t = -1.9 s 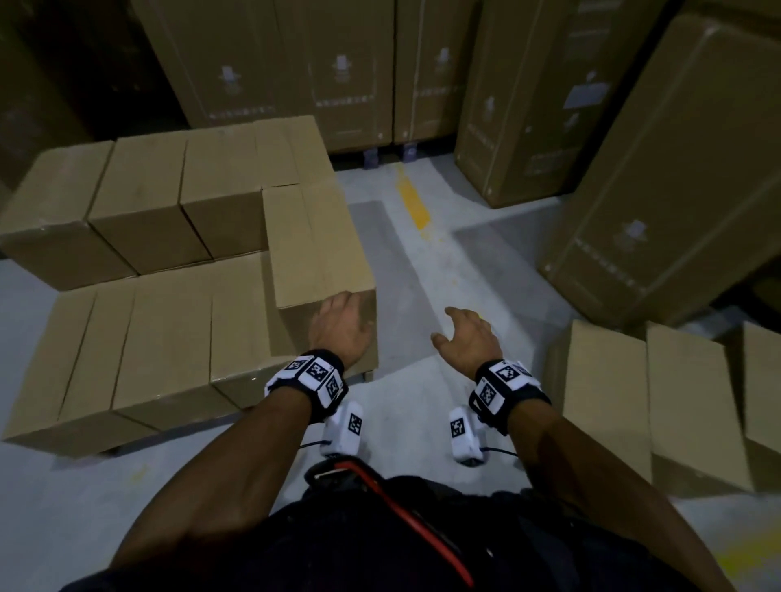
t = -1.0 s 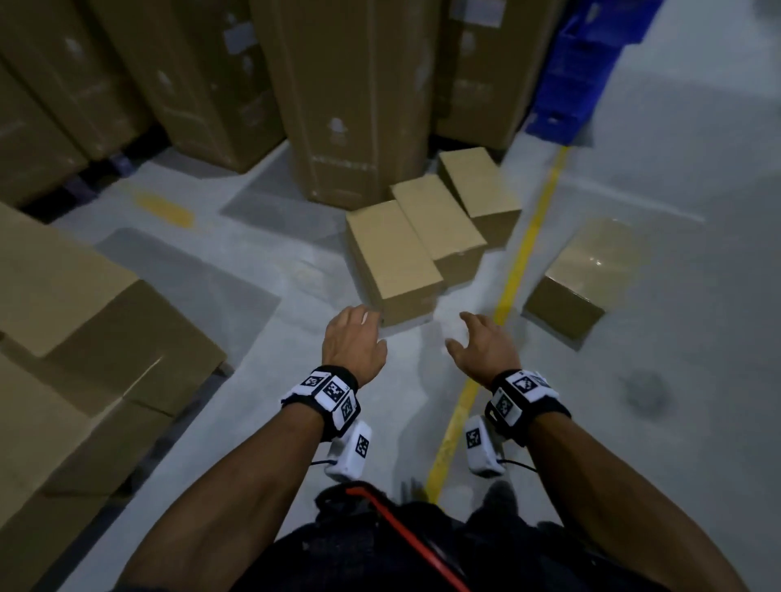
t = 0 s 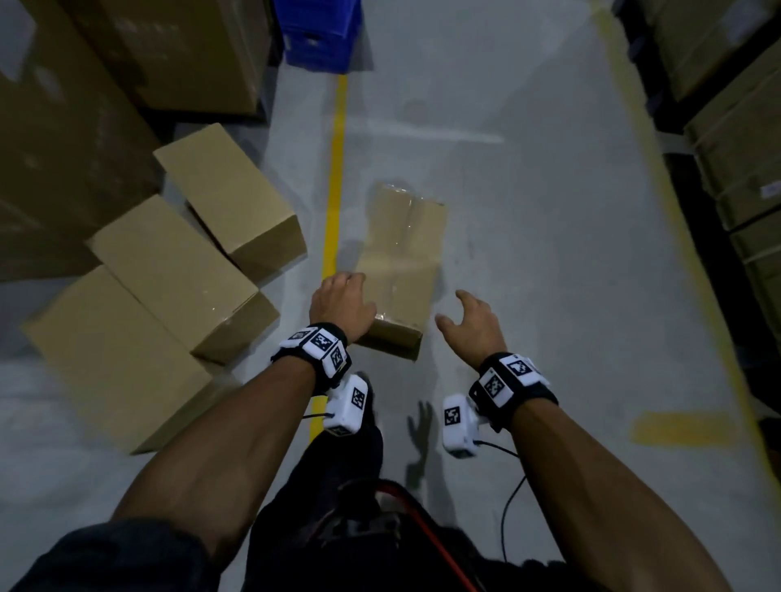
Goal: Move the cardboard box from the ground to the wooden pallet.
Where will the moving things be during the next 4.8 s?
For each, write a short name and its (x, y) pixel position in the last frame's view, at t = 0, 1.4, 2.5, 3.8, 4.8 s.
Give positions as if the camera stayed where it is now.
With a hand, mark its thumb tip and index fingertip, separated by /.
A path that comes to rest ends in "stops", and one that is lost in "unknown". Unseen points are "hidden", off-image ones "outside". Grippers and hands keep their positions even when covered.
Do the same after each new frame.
cardboard box with clear tape: (400, 269) (403, 259) (358, 180) outside outside
left hand: (370, 303)/(359, 277) (388, 246)/(369, 229) (317, 173)/(266, 136) outside unknown
right hand: (439, 318)/(461, 294) (419, 249)/(440, 234) (383, 169)/(417, 122) outside unknown

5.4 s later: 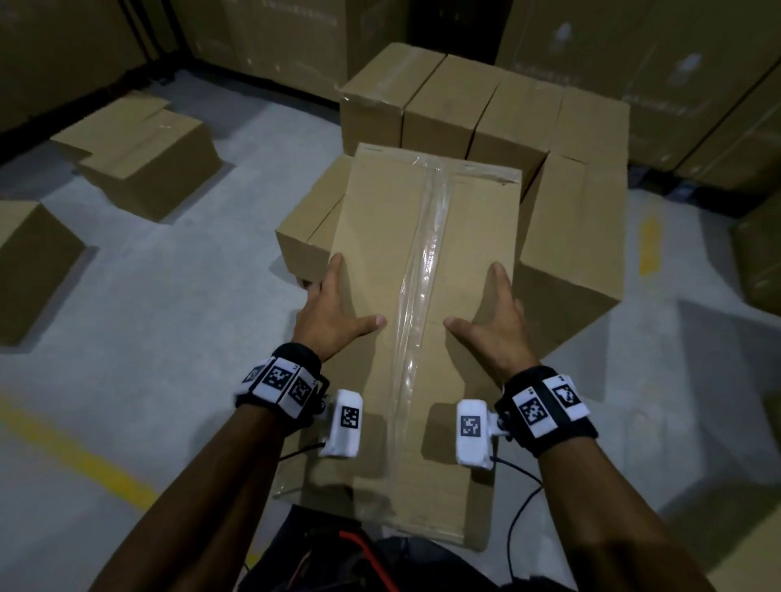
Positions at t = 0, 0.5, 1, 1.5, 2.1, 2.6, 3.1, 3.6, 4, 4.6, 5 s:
cardboard box with clear tape: (412, 336) (408, 225) (436, 205) (467, 209) (475, 208) (477, 207) (482, 209) (483, 205) (480, 207) (468, 241) (457, 267)
left hand: (384, 319)/(333, 256) (389, 209)/(366, 163) (423, 191)/(406, 157) (453, 200)/(437, 175) (461, 201)/(445, 179) (463, 199)/(448, 177) (462, 206)/(450, 185) (439, 238)/(436, 219) (420, 270)/(417, 244) (440, 256)/(427, 234) (442, 258)/(428, 235)
right hand: (448, 323)/(500, 261) (438, 215)/(489, 182) (462, 197)/(505, 175) (488, 201)/(521, 187) (495, 203)/(522, 190) (496, 202)/(524, 191) (502, 228)/(517, 219) (504, 269)/(517, 257) (490, 298)/(511, 291) (482, 270)/(498, 263) (481, 271)/(497, 265)

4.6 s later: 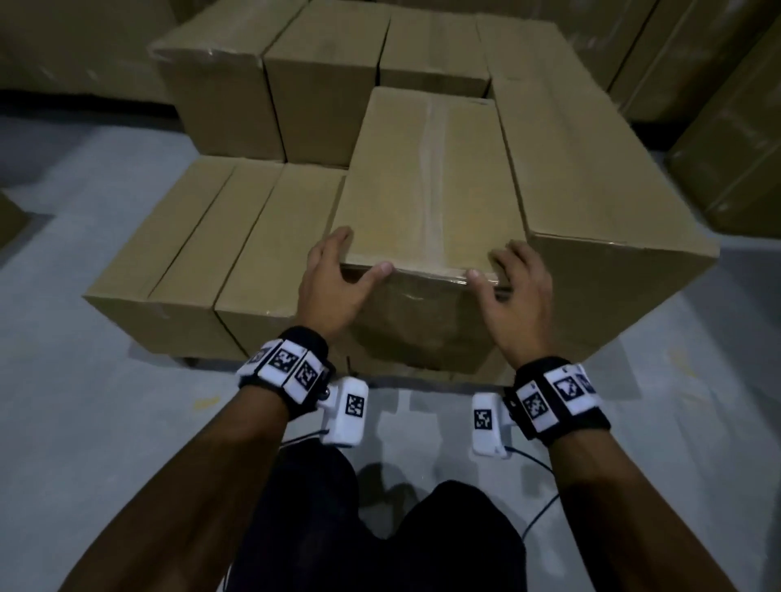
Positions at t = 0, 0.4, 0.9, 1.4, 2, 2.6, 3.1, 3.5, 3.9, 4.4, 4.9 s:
cardboard box with clear tape: (430, 220) (433, 233) (435, 230) (438, 216) (437, 209) (437, 208) (439, 206) (439, 206) (440, 206) (439, 207) (418, 183)
left hand: (385, 263)/(345, 227) (390, 266)/(349, 228) (388, 308)/(319, 269) (391, 284)/(329, 249) (374, 293)/(350, 285) (364, 313)/(350, 312) (365, 312)/(351, 311) (364, 314)/(350, 311) (364, 316)/(350, 312) (365, 329)/(347, 312) (370, 353)/(356, 324)
right hand: (474, 269)/(495, 248) (474, 271)/(495, 252) (456, 318)/(524, 299) (464, 294)/(526, 278) (464, 312)/(497, 301) (468, 322)/(480, 327) (472, 324)/(479, 330) (470, 322)/(478, 329) (470, 322)/(478, 329) (466, 329)/(476, 331) (442, 364)/(457, 351)

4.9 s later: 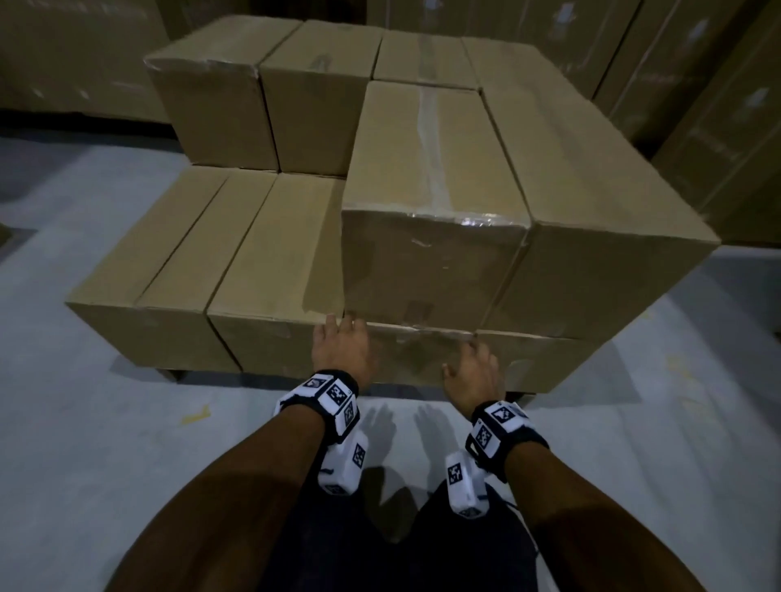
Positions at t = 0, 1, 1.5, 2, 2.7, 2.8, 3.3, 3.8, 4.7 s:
cardboard box with clear tape: (430, 205) (430, 205) (430, 205) (430, 205) (430, 205) (430, 205) (430, 205) (430, 205) (423, 190)
left hand: (372, 353)/(356, 324) (560, 142)/(488, 128) (498, 96)/(464, 100) (529, 120)/(500, 122) (525, 157)/(488, 141) (525, 159)/(487, 143) (529, 156)/(490, 141) (427, 120)/(400, 109) (406, 126)/(354, 114)
right hand: (447, 363)/(462, 351) (741, 216)/(703, 210) (617, 145)/(613, 149) (625, 125)/(632, 127) (581, 152)/(619, 145) (580, 154)/(617, 146) (578, 157)/(615, 145) (515, 120)/(518, 125) (477, 135)/(494, 132)

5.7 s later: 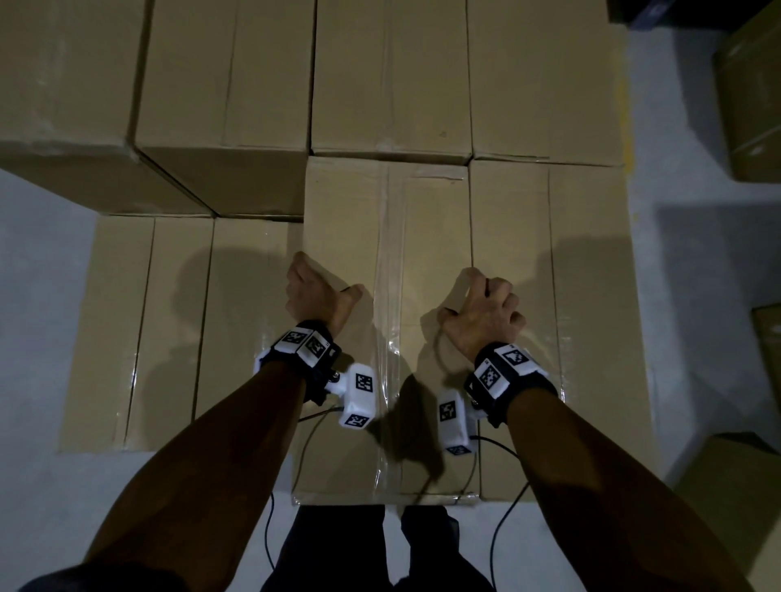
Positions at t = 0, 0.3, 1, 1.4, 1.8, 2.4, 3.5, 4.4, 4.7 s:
cardboard box with clear tape: (387, 323) (389, 325) (369, 315) stops
cardboard box with clear tape: (736, 503) (736, 503) (736, 503) (736, 503) (736, 503) (736, 503) (736, 503) (769, 554) (749, 531)
left hand: (361, 287)/(296, 254) (357, 289)/(298, 253) (438, 380)/(436, 337) (578, 513)/(590, 466) outside outside outside (772, 570)/(743, 519) (743, 543)/(732, 497)
right hand: (445, 312)/(472, 279) (447, 325)/(470, 283) (535, 417)/(559, 386) outside/(701, 575) outside outside outside outside outside

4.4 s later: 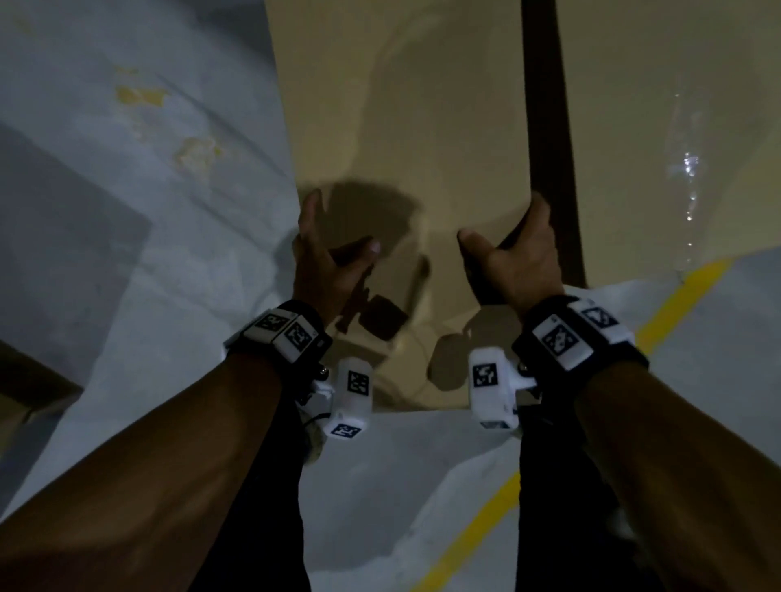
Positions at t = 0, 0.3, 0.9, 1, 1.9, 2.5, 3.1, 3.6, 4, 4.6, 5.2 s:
cardboard box with clear tape: (409, 195) (363, 196) (276, 201) (284, 199) (390, 150) (246, 107) hidden hidden hidden hidden hidden
left hand: (378, 240)/(312, 198) (319, 246)/(245, 195) (216, 252)/(152, 210) (223, 240)/(169, 196) (351, 203)/(271, 143) (25, 236)/outside unknown
right hand: (467, 231)/(527, 199) (410, 212)/(471, 160) (333, 195)/(377, 161) (341, 191)/(379, 166) (434, 175)/(483, 80) (282, 185)/outside unknown

